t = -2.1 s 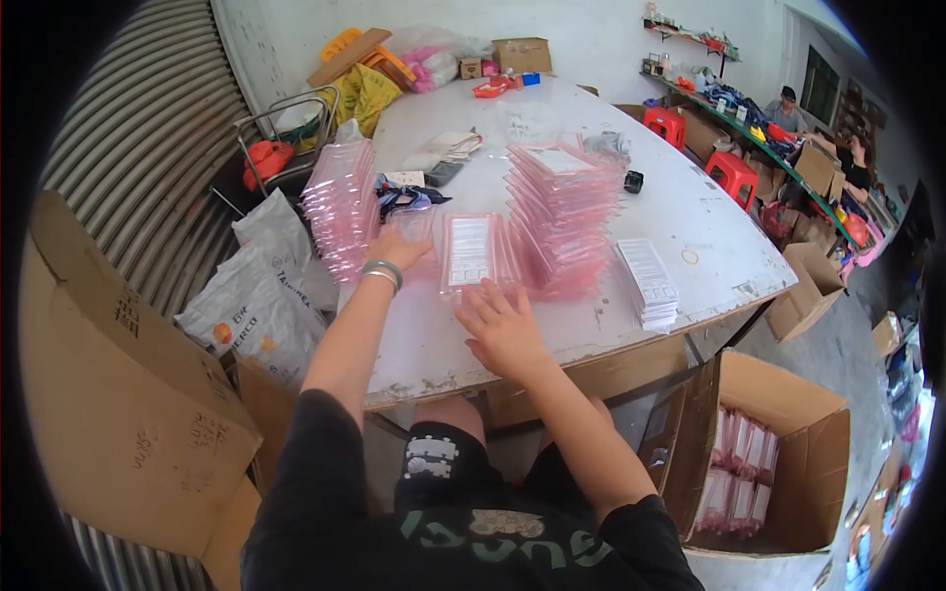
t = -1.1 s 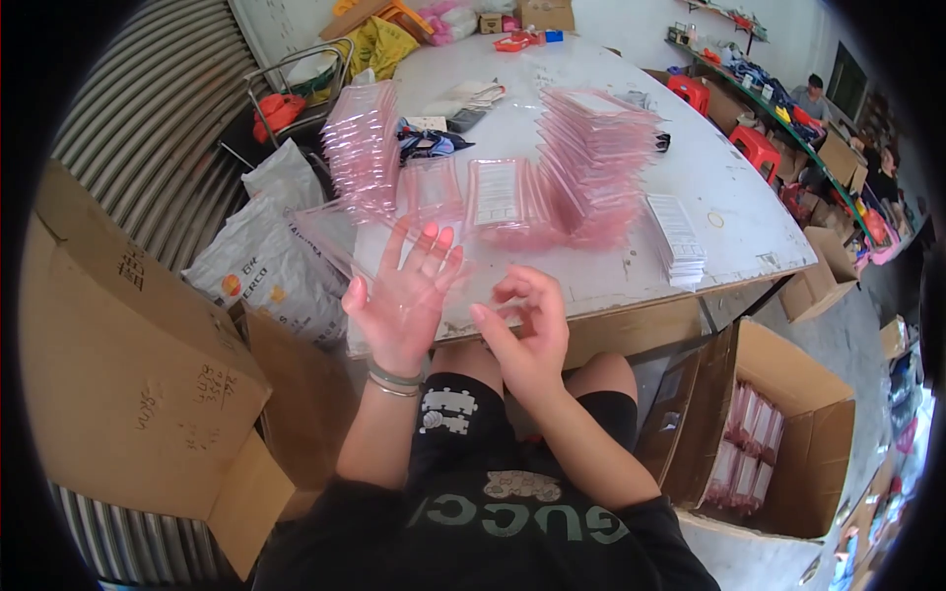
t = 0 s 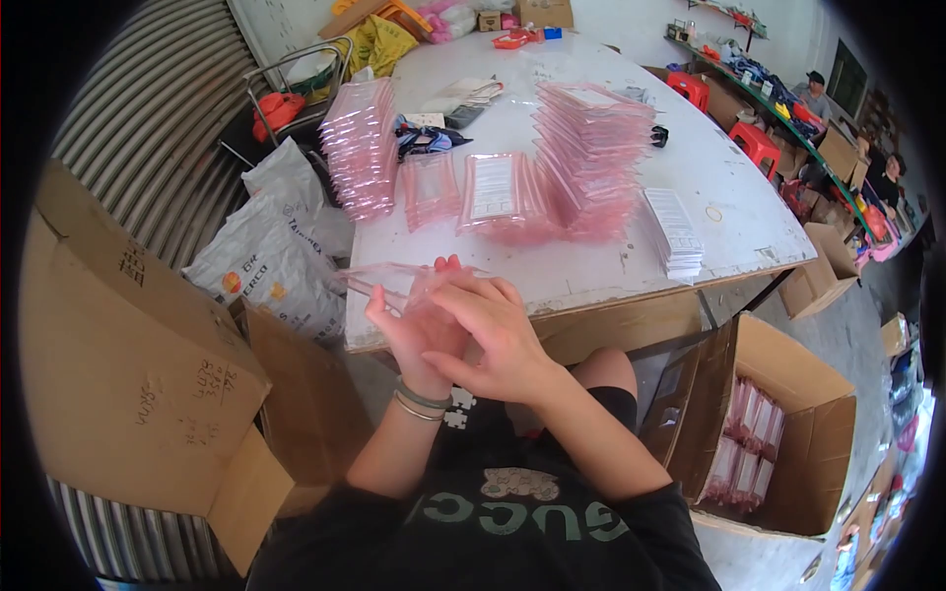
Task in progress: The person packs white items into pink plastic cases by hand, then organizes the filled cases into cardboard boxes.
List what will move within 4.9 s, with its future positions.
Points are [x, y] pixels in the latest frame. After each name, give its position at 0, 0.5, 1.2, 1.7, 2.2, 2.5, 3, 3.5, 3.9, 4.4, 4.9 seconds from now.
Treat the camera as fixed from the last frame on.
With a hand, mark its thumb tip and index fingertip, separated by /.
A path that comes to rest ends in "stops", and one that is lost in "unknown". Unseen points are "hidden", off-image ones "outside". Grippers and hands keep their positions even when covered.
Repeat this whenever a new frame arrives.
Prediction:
clear pink plastic case: [411, 291] [402, 273] [415, 263] [360, 271] [395, 273] [393, 277] [414, 280] [424, 288] [426, 290] [438, 278] [477, 170]
white printed paper insert: [673, 222] [673, 222] [673, 222] [673, 222] [675, 214] [685, 224] [494, 312] [435, 292] [428, 286] [437, 273] [477, 166]
left hand: [369, 284]/[434, 259] [378, 284]/[434, 247] [399, 285]/[451, 242] [331, 277]/[387, 253] [364, 279]/[414, 258] [369, 275]/[415, 256] [376, 270]/[447, 260] [396, 289]/[453, 265] [416, 312]/[471, 272] [409, 309]/[473, 265] [408, 220]/[423, 219]
right hand: [437, 355]/[438, 301] [446, 375]/[441, 296] [446, 369]/[439, 297] [668, 264]/[674, 233] [697, 248]/[696, 249] [735, 237]/[727, 222] [576, 343]/[563, 312] [495, 336]/[494, 308] [496, 339]/[491, 310] [490, 352]/[476, 317] [496, 230]/[488, 202]

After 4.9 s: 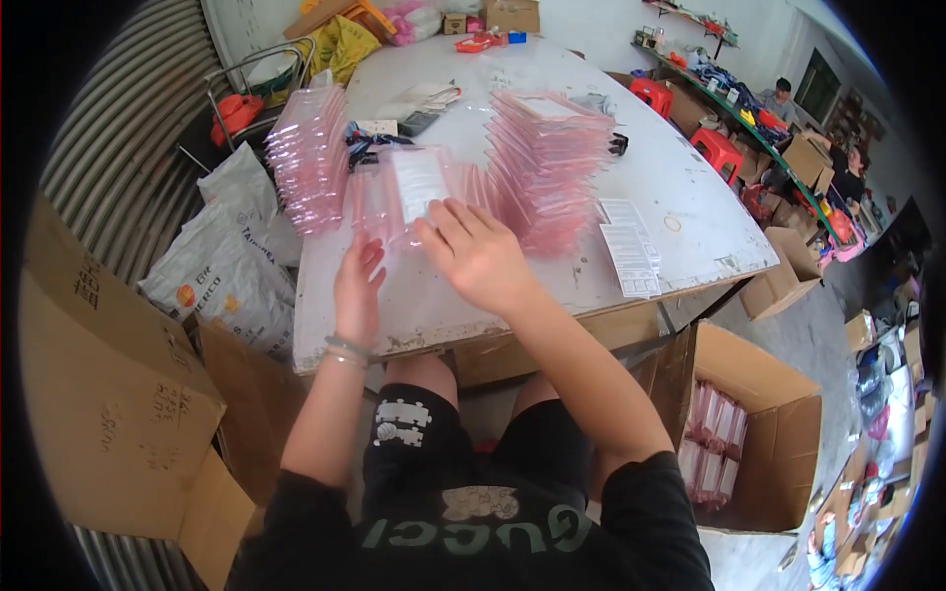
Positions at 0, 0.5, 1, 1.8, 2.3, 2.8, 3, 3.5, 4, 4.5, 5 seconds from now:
clear pink plastic case: [420, 189] [443, 195] [459, 182] stops
clear pink plastic case: [370, 202] [370, 202] [370, 202] [377, 191] [369, 238] [368, 216] [360, 260] [346, 305] [333, 295] [320, 307] [321, 317]
white printed paper insert: [420, 185] [443, 192] [459, 179] stops
left hand: [351, 240]/[368, 236] [407, 196]/[430, 199] [426, 186]/[440, 181] [396, 211]/[361, 205] [370, 268]/[334, 258] [326, 252]/[329, 243] [326, 291]/[334, 275] [286, 286]/[376, 262] [299, 295]/[357, 261] [294, 325]/[349, 250] [288, 351]/[358, 254]
right hand: [439, 252]/[430, 223] [590, 224]/[608, 210] [585, 189]/[610, 173] [632, 227]/[646, 209] [548, 320]/[550, 305] [475, 358]/[481, 328] [411, 345]/[396, 311] [403, 335]/[391, 307] [392, 370]/[387, 332] [383, 415]/[365, 332] [374, 442]/[357, 346]

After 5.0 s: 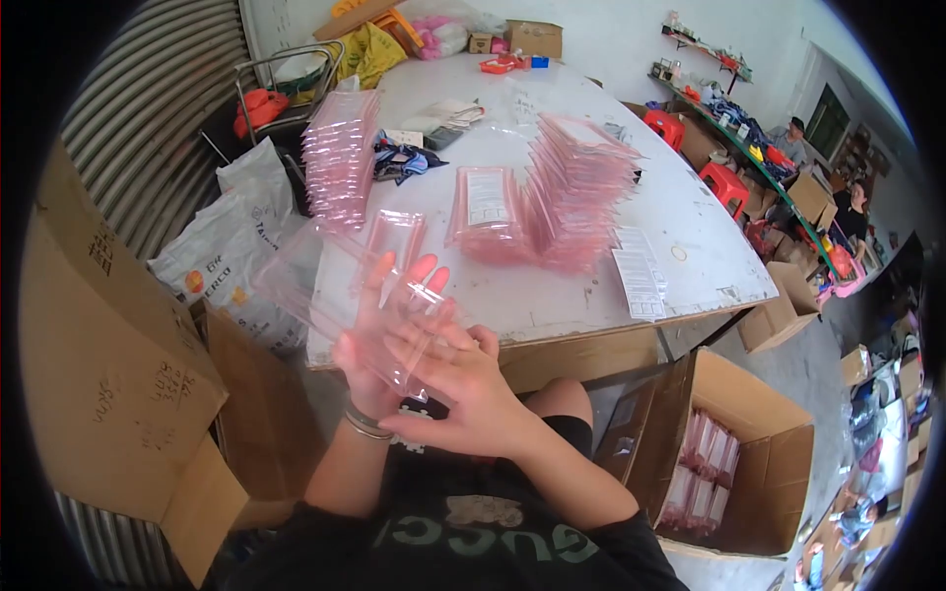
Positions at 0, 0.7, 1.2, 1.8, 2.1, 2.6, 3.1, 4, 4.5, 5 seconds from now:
clear pink plastic case: [359, 306] [395, 270] [357, 274] [380, 284] [377, 283] [381, 300] [388, 300] [423, 190] [490, 184] [491, 194]
white printed paper insert: [639, 282] [639, 282] [639, 282] [666, 255] [474, 341] [405, 321] [389, 293] [422, 183] [492, 182] [494, 192]
left hand: [328, 333]/[399, 251] [358, 298]/[415, 255] [326, 274]/[381, 264] [339, 272]/[407, 271] [336, 274]/[417, 272] [344, 301]/[422, 269] [374, 326]/[440, 285] [393, 196]/[418, 196] [462, 181]/[468, 186] [421, 201]/[399, 201]
right hand: [397, 433]/[392, 337] [400, 400]/[399, 315] [510, 376]/[511, 330] [711, 307]/[720, 284] [567, 360]/[562, 333] [481, 377]/[472, 336] [456, 361]/[458, 329] [564, 411]/[568, 383] [629, 423]/[657, 394] [570, 373]/[582, 360]

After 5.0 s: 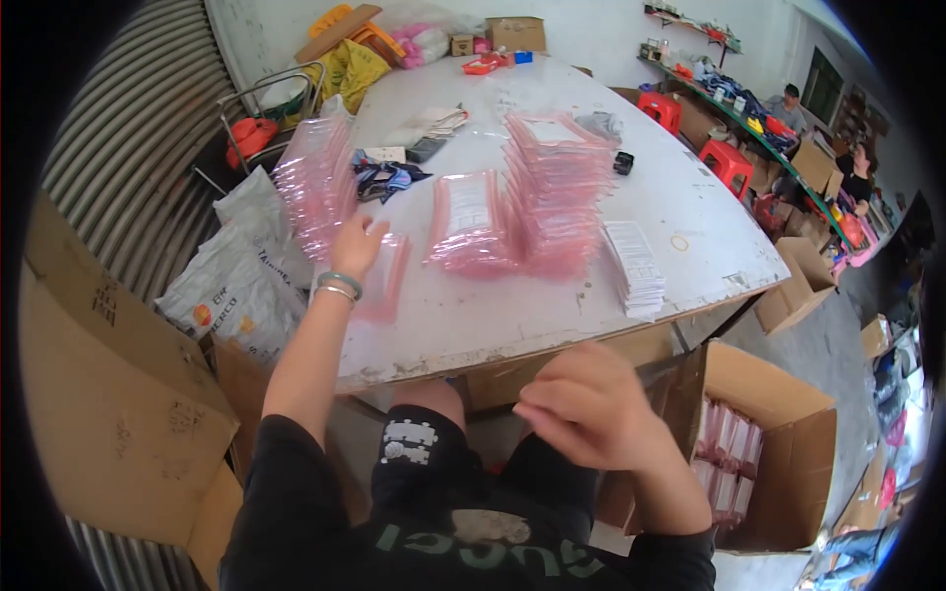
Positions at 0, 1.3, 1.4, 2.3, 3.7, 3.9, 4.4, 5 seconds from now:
clear pink plastic case: [381, 275] [346, 369] [349, 379] [304, 364] [339, 337] [342, 336] [330, 335] [342, 335]
left hand: [398, 222]/[379, 223] [317, 358]/[390, 339] [311, 358]/[387, 335] [308, 360]/[340, 329] [328, 340]/[377, 330] [330, 330]/[377, 328] [293, 334]/[345, 317] [308, 328]/[369, 312]
right hand: [527, 408]/[536, 395] [398, 402]/[367, 374] [399, 405]/[369, 386] [388, 456]/[355, 386] [367, 447]/[347, 369] [368, 442]/[347, 378] [648, 291]/[643, 284] [648, 287]/[642, 287]

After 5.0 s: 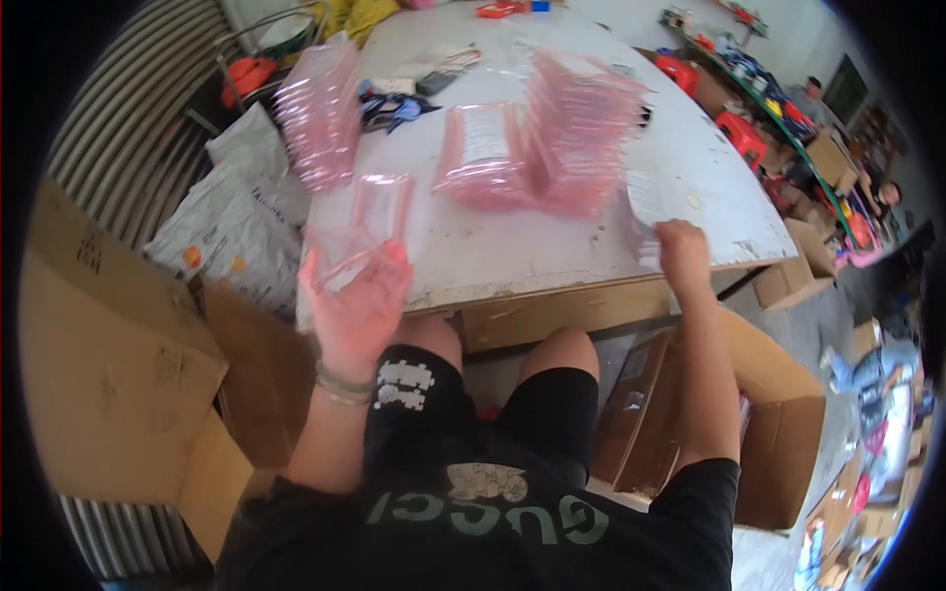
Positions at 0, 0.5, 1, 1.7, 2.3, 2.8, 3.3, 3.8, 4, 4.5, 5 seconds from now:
clear pink plastic case: [346, 259] [369, 268] [392, 265] [392, 262] [466, 134] stops
clear pink plastic case: [380, 210] [380, 210] [380, 210] [380, 210] [381, 216] [344, 242] [348, 265] [346, 274] [339, 272] [310, 258] [350, 270]
white printed paper insert: [649, 202] [566, 286] [396, 286] [390, 259] [465, 130] stops
left hand: [307, 252]/[375, 236] [310, 252]/[377, 231] [336, 267]/[414, 241] [342, 277]/[419, 239] [381, 227]/[350, 217] [329, 246]/[370, 228] [310, 255]/[394, 231] [296, 263]/[362, 235] [302, 268]/[360, 240] [296, 271]/[356, 227] [326, 276]/[382, 245]
right hand: [666, 238]/[660, 237] [677, 317]/[669, 296] [454, 350]/[444, 313] [440, 359]/[414, 327] [446, 206]/[439, 169] [393, 311]/[379, 277] [391, 301]/[388, 267] [397, 328]/[384, 306] [391, 339]/[379, 308] [373, 377]/[358, 306] [395, 369]/[368, 287]

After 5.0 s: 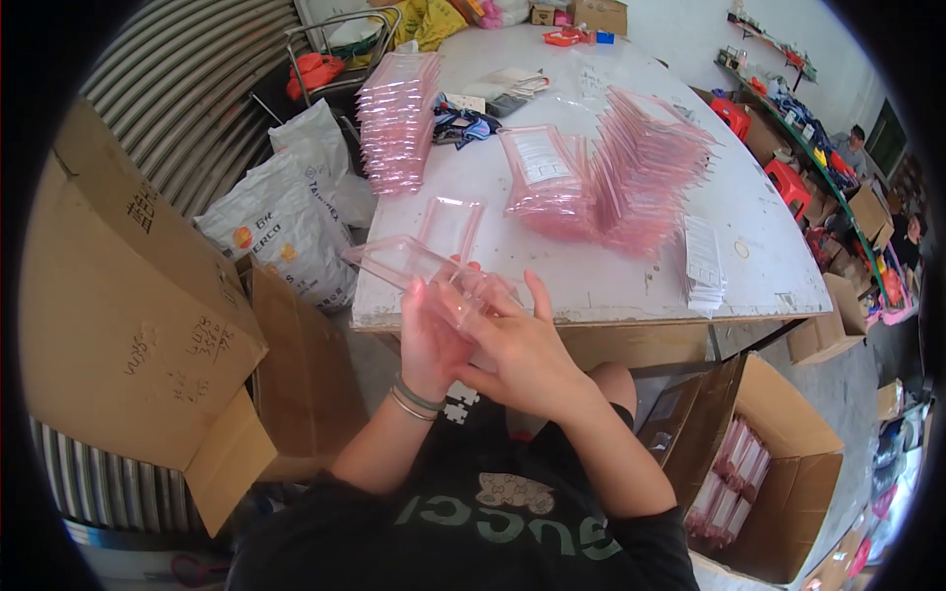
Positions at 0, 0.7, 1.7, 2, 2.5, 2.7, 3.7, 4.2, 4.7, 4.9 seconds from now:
clear pink plastic case: [429, 276] [420, 272] [427, 274] [425, 288] [437, 277] [456, 259] [531, 155] stops
clear pink plastic case: [448, 229] [448, 229] [448, 229] [448, 229] [448, 229] [446, 235] [428, 285] [424, 272] [409, 271] [401, 260]
white printed paper insert: [702, 253] [702, 249] [469, 337] [428, 285] [437, 271] [456, 251] [531, 154] stops
left hand: [401, 279]/[457, 257] [378, 256]/[440, 245] [383, 265]/[475, 258] [408, 295]/[480, 268] [383, 287]/[471, 252] [391, 263]/[487, 238] [385, 255]/[465, 255] [387, 265]/[435, 250] [378, 279]/[453, 242] [371, 288]/[456, 240]
right hand: [457, 378]/[445, 296] [711, 289]/[707, 285] [534, 396]/[533, 367] [505, 354]/[503, 326] [502, 380]/[484, 342] [511, 339]/[495, 300] [468, 313]/[461, 277] [452, 371]/[453, 313] [439, 415]/[444, 314] [432, 422]/[434, 314]

